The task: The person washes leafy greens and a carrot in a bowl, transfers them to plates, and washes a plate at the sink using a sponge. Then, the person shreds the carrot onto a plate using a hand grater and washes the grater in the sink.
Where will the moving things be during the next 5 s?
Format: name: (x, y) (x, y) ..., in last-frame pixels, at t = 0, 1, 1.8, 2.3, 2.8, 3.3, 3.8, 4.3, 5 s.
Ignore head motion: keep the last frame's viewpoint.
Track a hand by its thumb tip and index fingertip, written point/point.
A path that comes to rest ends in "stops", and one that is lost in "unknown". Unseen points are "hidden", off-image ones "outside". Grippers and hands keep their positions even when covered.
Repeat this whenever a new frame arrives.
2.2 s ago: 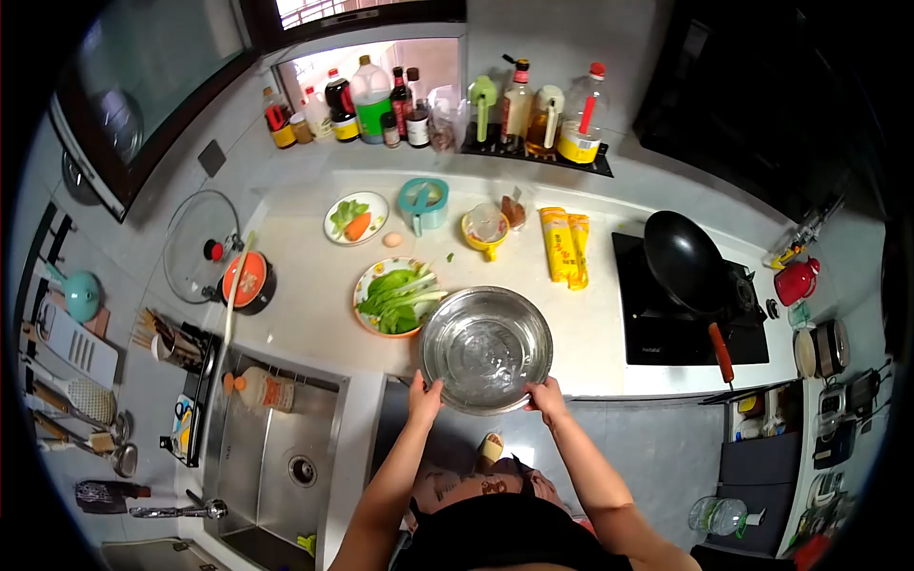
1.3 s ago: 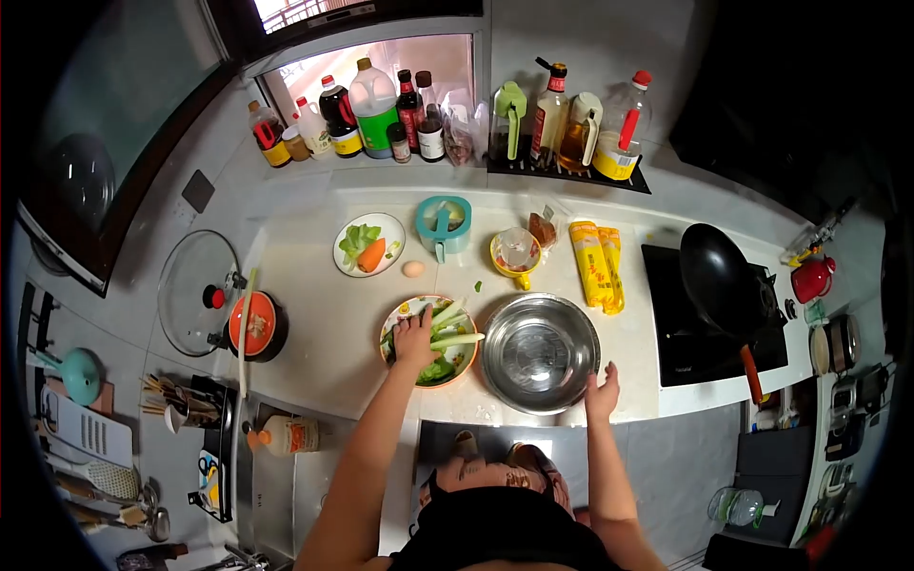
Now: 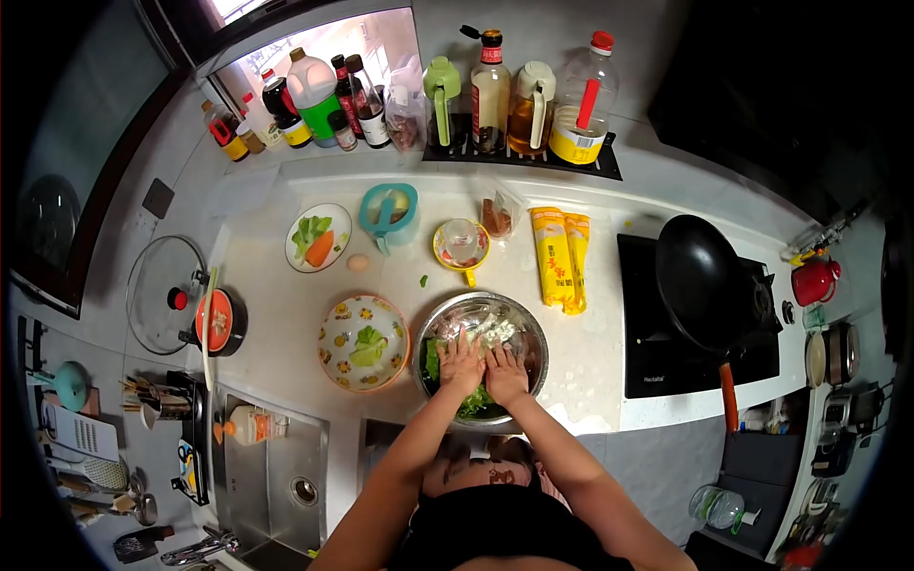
large bunch of long-stemmed leafy greens: (474, 364) (459, 358) (478, 368) (477, 364) (479, 364) (481, 366) (481, 367) (480, 358) (473, 343)
loose pale green leaf: (367, 347) (382, 334) hidden hidden hidden hidden hidden hidden hidden
left hand: (482, 361)/(479, 334) (385, 343)/(381, 331) (477, 352)/(477, 331) (475, 374)/(461, 341) (462, 353)/(451, 330) (464, 382)/(470, 349) (484, 390)/(476, 348) (491, 358)/(448, 344) (482, 354)/(467, 334)
right hand: (487, 370)/(487, 348) (467, 367)/(499, 341) (492, 365)/(511, 343) (486, 368)/(502, 341) (508, 362)/(520, 332) (495, 378)/(489, 352) (486, 392)/(483, 350) (503, 341)/(499, 343) (519, 333)/(506, 334)

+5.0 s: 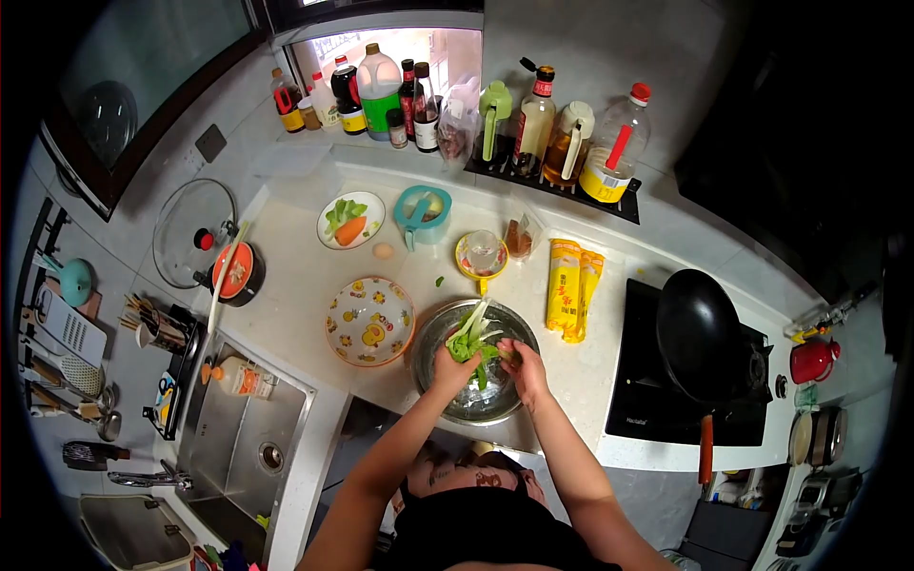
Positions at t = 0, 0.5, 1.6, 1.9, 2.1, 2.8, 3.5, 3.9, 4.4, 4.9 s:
orange bowl with cartoon pattern: (370, 321) (370, 321) (370, 321) (369, 321) (376, 324) (232, 382) (282, 329) (293, 308) stops
large bunch of long-stemmed leafy greens: (473, 341) (485, 336) (512, 347) (489, 323) (469, 316) (285, 347) (272, 326) (292, 309) stops
small bunch of light green leaves: (343, 216) (343, 216) (343, 216) (343, 216) (343, 216) (343, 216) (343, 216) (343, 216) (342, 216) (333, 260)
white plate with dark rim: (350, 220) (350, 220) (350, 220) (350, 220) (350, 220) (350, 220) (350, 220) (350, 220) (350, 220) (357, 276)
carrot piece: (350, 230) (350, 230) (350, 230) (350, 230) (350, 230) (350, 230) (350, 230) (350, 230) (350, 230) (359, 291)
left hand: (478, 353)/(469, 332) (500, 357)/(486, 333) (412, 360)/(416, 350) (344, 348)/(325, 336) (359, 357)/(367, 358) (235, 417)/(210, 406) (266, 362)/(257, 348) (278, 339)/(269, 329) (272, 336)/(271, 332) (329, 277)/(311, 258)
right hand: (517, 342)/(505, 341) (476, 368)/(484, 336) (497, 354)/(509, 336) (463, 328)/(476, 313) (440, 321)/(456, 310) (269, 355)/(275, 342) (257, 337)/(283, 314) (338, 263)/(339, 265) (353, 242)/(352, 244) (371, 304)/(368, 310)

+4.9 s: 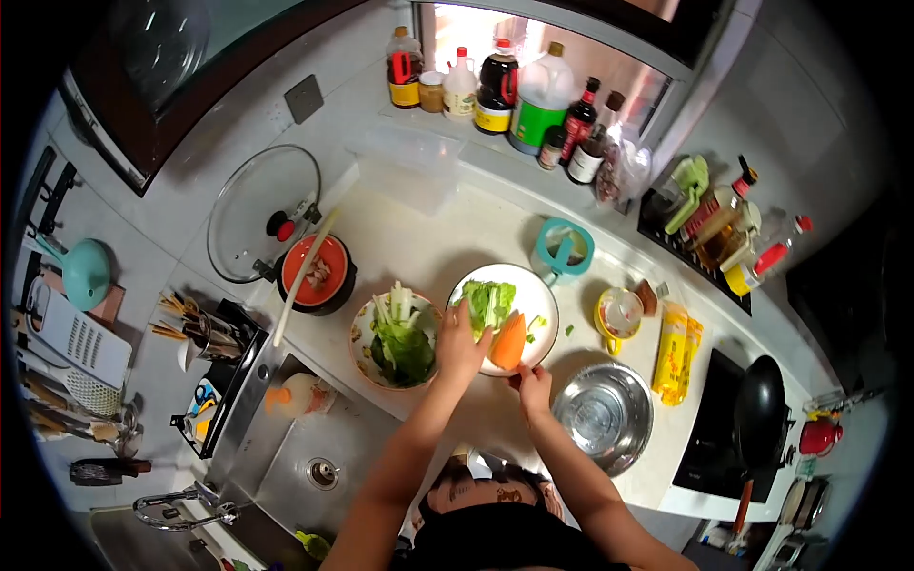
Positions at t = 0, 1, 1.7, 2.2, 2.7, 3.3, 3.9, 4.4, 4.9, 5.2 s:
small bunch of light green leaves: (487, 303) (572, 393) (600, 400) (597, 403) (592, 410) (596, 411) (592, 414) (608, 410) (610, 410) (598, 408)
white plate with dark rim: (503, 320) (499, 375) stops
carrot piece: (508, 341) (515, 399) stops
left hand: (488, 327)/(465, 299) (581, 396)/(580, 367) (589, 418)/(588, 390) (584, 420)/(594, 400) (582, 412)/(579, 398) (588, 426)/(592, 393) (584, 423)/(601, 400) (611, 423)/(623, 398) (612, 422)/(624, 397) (601, 423)/(606, 396)
right hand: (522, 359)/(514, 363) (575, 428)/(566, 425) (611, 417)/(623, 403) (604, 426)/(621, 404) (609, 433)/(623, 417) (610, 422)/(618, 413) (609, 425)/(609, 418) (636, 411)/(621, 416) (645, 416)/(626, 410) (623, 410)/(610, 405)

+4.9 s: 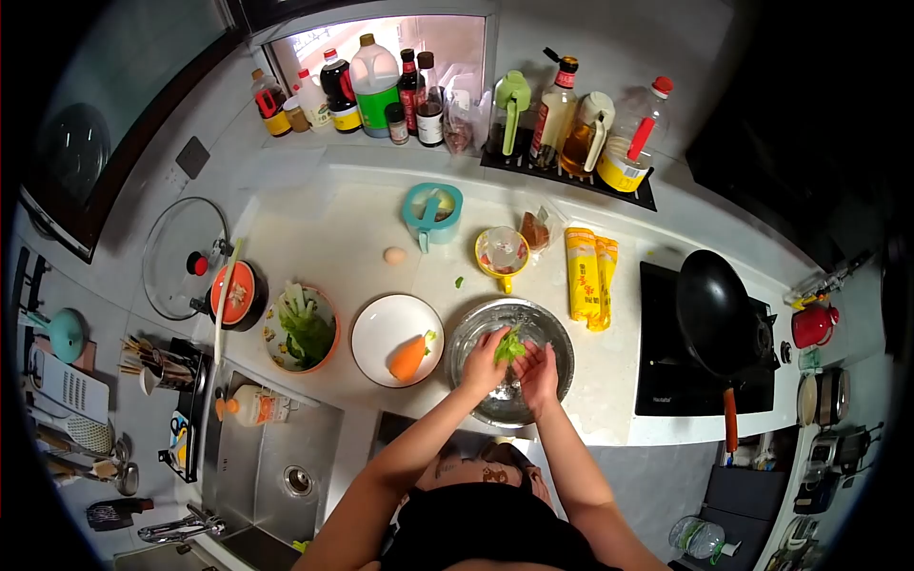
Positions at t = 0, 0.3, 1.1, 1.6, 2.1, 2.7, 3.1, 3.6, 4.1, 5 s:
small bunch of light green leaves: (508, 347) (501, 349) (405, 314) (308, 314) (310, 323) stops
carrot piece: (407, 358) (407, 358) (407, 358) (403, 361) (400, 331) (523, 354) (542, 364) (518, 366) (500, 357) (490, 385)
small green leaf scrap: (430, 337) (430, 337) (430, 337) (407, 339) (385, 341) (442, 324) hidden hidden hidden hidden
left hand: (505, 357)/(506, 327) (498, 362)/(495, 333) (403, 326)/(390, 298) (310, 324)/(291, 304) (382, 335)/(381, 325) (437, 327)/(434, 324) (500, 354)/(493, 356) (492, 354)/(490, 361) (485, 359)/(482, 360) (360, 388)/(355, 383)
right hand: (549, 344)/(527, 343) (516, 342)/(506, 342) (489, 354)/(491, 346) (413, 349)/(411, 335) (398, 343)/(398, 314) (522, 352)/(539, 342) (542, 362)/(561, 353) (524, 361)/(539, 359) (516, 357)/(529, 348) (432, 319)/(437, 315)

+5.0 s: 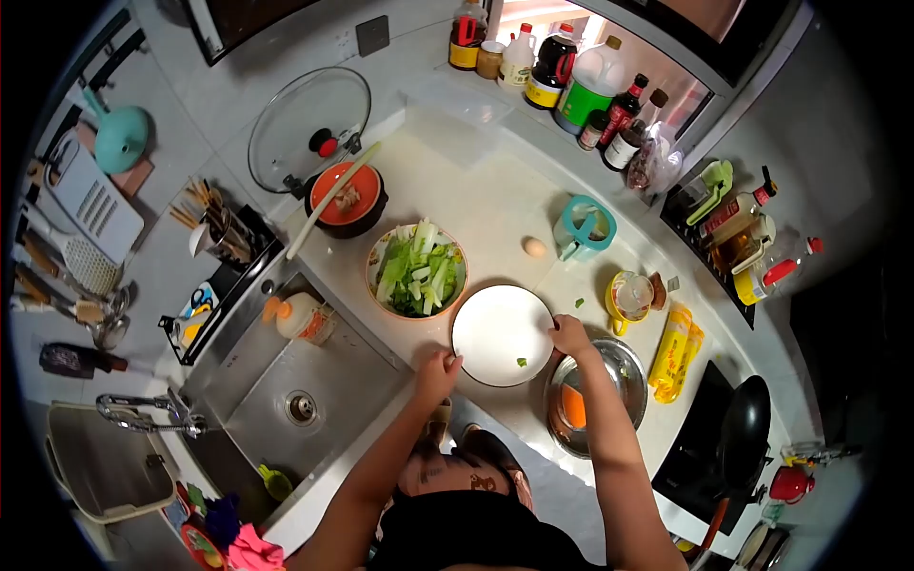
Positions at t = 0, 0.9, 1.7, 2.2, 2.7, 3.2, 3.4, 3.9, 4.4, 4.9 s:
white plate with dark rim: (503, 335) (294, 413) (250, 418) (252, 414) (263, 412) (261, 412) (258, 428) (260, 442) (254, 435) (264, 434)
green scouring sponge: hidden hidden hidden (172, 429) (250, 429) (250, 424) (255, 420) (240, 411) (244, 415) (240, 406)
left hand: (454, 360)/(449, 353) (237, 480)/(236, 475) (177, 404)/(173, 401) (173, 423)/(167, 422) (254, 435)/(250, 430) (252, 432)/(252, 426) (258, 432)/(257, 424) (244, 418)/(242, 412) stops
right hand: (552, 327)/(556, 325) (315, 431)/(317, 411) (263, 436)/(269, 421) (265, 435)/(272, 417) (277, 440)/(279, 420) (277, 432)/(277, 414) (276, 442)/(273, 426) (274, 448)/(271, 427) (274, 444)/(268, 428) (280, 442)/(276, 420)

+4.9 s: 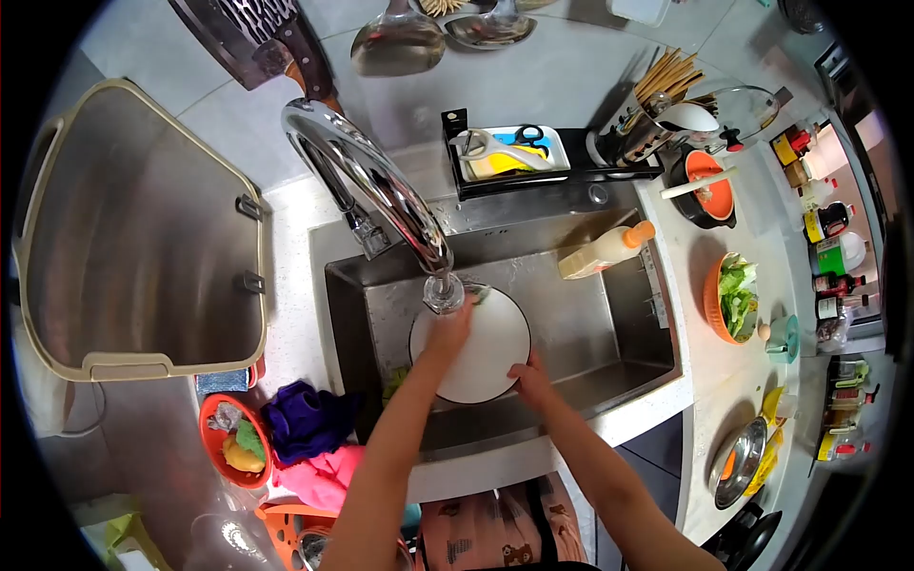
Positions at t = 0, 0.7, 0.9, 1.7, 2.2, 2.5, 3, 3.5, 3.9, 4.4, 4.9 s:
white plate with dark rim: (470, 343) (469, 327) (479, 322) (461, 342) (472, 338) (471, 354) (453, 324) (465, 322) (476, 318) (458, 338) (459, 329)
green scouring sponge: (476, 294) (508, 338) (444, 330) (411, 334) (429, 327) (445, 324) (473, 320) (432, 322) (402, 323) (477, 300) (482, 325)
left hand: (468, 315)/(475, 306) (496, 351)/(506, 341) (439, 344)/(444, 336) (414, 340)/(416, 328) (419, 321)/(423, 322) (449, 331)/(446, 313) (470, 342)/(471, 319) (435, 345)/(435, 337) (394, 318)/(398, 311) (489, 332)/(483, 309) (492, 356)/(506, 336)
right hand: (511, 370)/(512, 339) (508, 358)/(509, 331) (514, 351)/(515, 328) (486, 377)/(477, 355) (492, 364)/(489, 350) (482, 373)/(479, 358) (479, 336)/(478, 322) (488, 357)/(473, 331) (519, 319)/(509, 321) (508, 331)/(499, 331) (517, 329)/(497, 329)

